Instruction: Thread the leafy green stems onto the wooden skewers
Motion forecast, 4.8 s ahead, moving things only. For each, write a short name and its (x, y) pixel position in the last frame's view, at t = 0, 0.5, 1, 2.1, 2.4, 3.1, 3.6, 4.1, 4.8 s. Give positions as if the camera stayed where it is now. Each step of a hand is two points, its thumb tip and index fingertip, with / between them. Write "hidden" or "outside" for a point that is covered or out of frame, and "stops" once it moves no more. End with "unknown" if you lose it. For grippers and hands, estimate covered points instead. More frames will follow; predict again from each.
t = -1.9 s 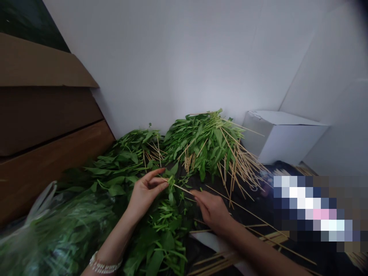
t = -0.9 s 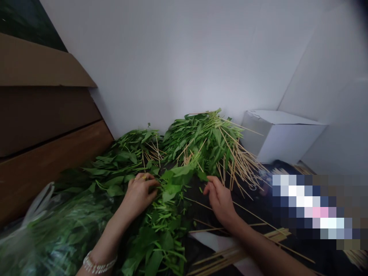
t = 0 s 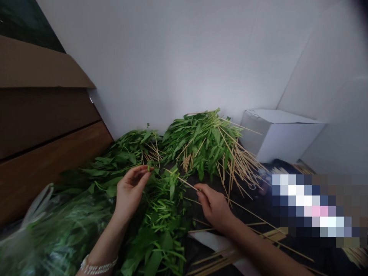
wooden skewer with leafy stems: (184, 182) (180, 186) (180, 185) (180, 185) (180, 186) (181, 188) (181, 188) (207, 165) (203, 169)
leafy green stem: (148, 170) (158, 178) (158, 178) (161, 179) (160, 179) (163, 182) (165, 183) hidden hidden
left hand: (152, 173)/(148, 167) (160, 177)/(160, 172) (161, 177)/(161, 172) (162, 179)/(162, 174) (161, 179)/(161, 175) (165, 182)/(164, 177) (166, 182)/(165, 180) (154, 180)/(156, 174) (162, 189)/(165, 185)
right hand: (200, 194)/(194, 189) (198, 197)/(190, 193) (198, 197)/(190, 192) (198, 198)/(190, 193) (197, 198)/(189, 194) (197, 200)/(189, 195) (197, 199)/(189, 196) (212, 181)/(209, 180) (209, 183)/(206, 182)

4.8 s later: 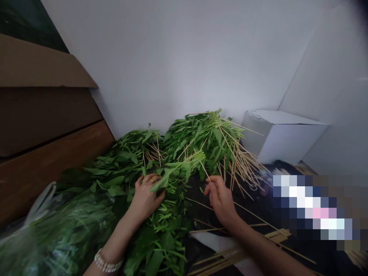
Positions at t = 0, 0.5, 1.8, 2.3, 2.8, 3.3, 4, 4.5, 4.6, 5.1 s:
wooden skewer with leafy stems: (205, 169) (202, 171) (183, 185) (183, 185) (183, 184) (182, 185) (182, 185) (182, 187) stops
leafy green stem: (153, 192) (143, 177) (155, 201) (155, 199) (156, 199) (156, 201) (155, 200) (155, 202) stops
left hand: (163, 188)/(166, 184) (146, 176)/(147, 179) (157, 173)/(167, 173) (163, 177)/(163, 171) (163, 178)/(161, 171) (164, 179)/(162, 172) (163, 177)/(161, 174) (163, 179)/(163, 176) (164, 179)/(163, 177) (166, 181)/(166, 179)
right hand: (211, 183)/(207, 182) (209, 185)/(205, 185) (199, 196)/(194, 198) (199, 196)/(193, 197) (200, 196)/(193, 193) (199, 197)/(192, 192) stops

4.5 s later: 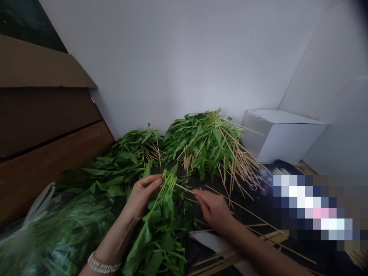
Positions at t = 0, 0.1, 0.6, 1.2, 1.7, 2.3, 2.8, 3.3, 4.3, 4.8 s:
wooden skewer with leafy stems: (182, 187) (182, 187) (182, 189) (181, 187) (174, 177) (190, 167) (173, 173) (165, 139) hidden hidden
wooden skewer: hidden hidden hidden hidden hidden hidden hidden hidden (225, 196) (214, 197)
leafy green stem: hidden hidden hidden hidden hidden hidden hidden hidden (158, 189) (143, 177)
left hand: (163, 179)/(162, 176) (164, 180)/(163, 178) (166, 182)/(165, 180) (165, 183)/(169, 178) (123, 169)/(143, 166) (179, 201)/(184, 187) (189, 178)/(191, 185) (172, 137)/(171, 138) (157, 190)/(165, 188) (150, 171)/(155, 163)
right hand: (199, 199)/(191, 194) (199, 199)/(191, 194) (199, 200)/(190, 195) (198, 199)/(190, 193) (198, 196)/(194, 199) (202, 188)/(198, 193) (195, 200)/(191, 202) (195, 200)/(189, 191) (218, 193)/(216, 196) (201, 198)/(196, 195)

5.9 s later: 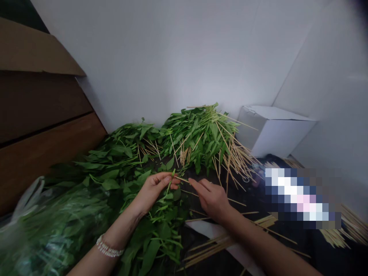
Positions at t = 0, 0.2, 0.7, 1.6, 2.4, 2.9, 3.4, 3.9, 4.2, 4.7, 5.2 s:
wooden skewer: (193, 183) (192, 183) (192, 184) (191, 188) (191, 189) (193, 175) (191, 176) (186, 177) (183, 180) stops
leafy green stem: (166, 195) (166, 196) (166, 197) (168, 197) (170, 198) (186, 192) (181, 192) (175, 193) (173, 196) stops
leafy green stem: hidden hidden hidden hidden hidden hidden (152, 177) (156, 170) (160, 175) stops
left hand: (173, 177)/(177, 176) (174, 177)/(178, 177) (175, 178)/(178, 178) (177, 180)/(179, 181) (177, 183)/(179, 183) (157, 173)/(159, 172) (155, 174)/(158, 172) (160, 168)/(159, 165) (165, 171)/(163, 170) stops
right hand: (199, 189)/(189, 181) (199, 189)/(189, 181) (198, 189)/(189, 181) (198, 192)/(187, 183) (195, 191)/(187, 186) (203, 182)/(197, 180) (201, 184)/(195, 181) (198, 187)/(191, 180) (197, 190)/(188, 183) stops

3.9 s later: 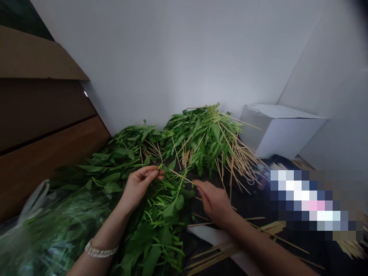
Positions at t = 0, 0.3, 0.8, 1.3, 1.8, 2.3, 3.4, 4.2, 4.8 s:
wooden skewer: (187, 180) (185, 183) (184, 184) (184, 185) (184, 186) (184, 188) (200, 174) (190, 179) (184, 184)
leafy green stem: (176, 197) (174, 200) (173, 200) (173, 201) (173, 203) (173, 204) (187, 193) (177, 195) (173, 200)
leafy green stem: (156, 173) (161, 178) (162, 178) (162, 179) (163, 181) (166, 186) hidden hidden hidden
leafy green stem: hidden hidden hidden hidden hidden hidden (163, 184) (157, 172) (160, 176)
left hand: (160, 171)/(159, 168) (165, 175)/(164, 173) (166, 175)/(165, 174) (167, 177)/(166, 175) (168, 178)/(166, 178) (171, 183)/(171, 183) (164, 186)/(169, 184) (159, 173)/(162, 166) (163, 173)/(164, 169)
right hand: (200, 191)/(192, 183) (199, 194)/(189, 186) (199, 194)/(189, 186) (199, 196)/(188, 187) (199, 197)/(187, 188) (198, 198)/(186, 189) (207, 183)/(201, 179) (202, 189)/(194, 184) (198, 197)/(188, 189)

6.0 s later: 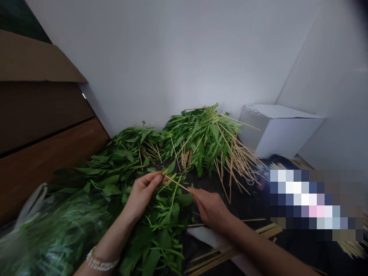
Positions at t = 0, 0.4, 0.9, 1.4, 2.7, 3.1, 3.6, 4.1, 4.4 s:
wooden skewer: (182, 187) (182, 187) (182, 188) (182, 188) (199, 176) (190, 181) (185, 183) (188, 183) (184, 187)
leafy green stem: (171, 202) (172, 203) (172, 204) (172, 205) (186, 193) (179, 200) (176, 203) (179, 201) (176, 207)
left hand: (164, 176)/(166, 173) (166, 178)/(169, 179) (168, 179)/(167, 189) (169, 181)/(167, 192) (159, 178)/(163, 176) (154, 171)/(156, 166) (160, 173)/(161, 171) (157, 172)/(155, 168) (156, 172)/(156, 165)
right hand: (197, 200)/(186, 191) (197, 200)/(187, 191) (197, 200)/(186, 192) (197, 201)/(185, 194) (207, 185)/(200, 179) (202, 191)/(193, 186) (199, 194)/(190, 189) (200, 193)/(192, 187) (198, 197)/(188, 190)

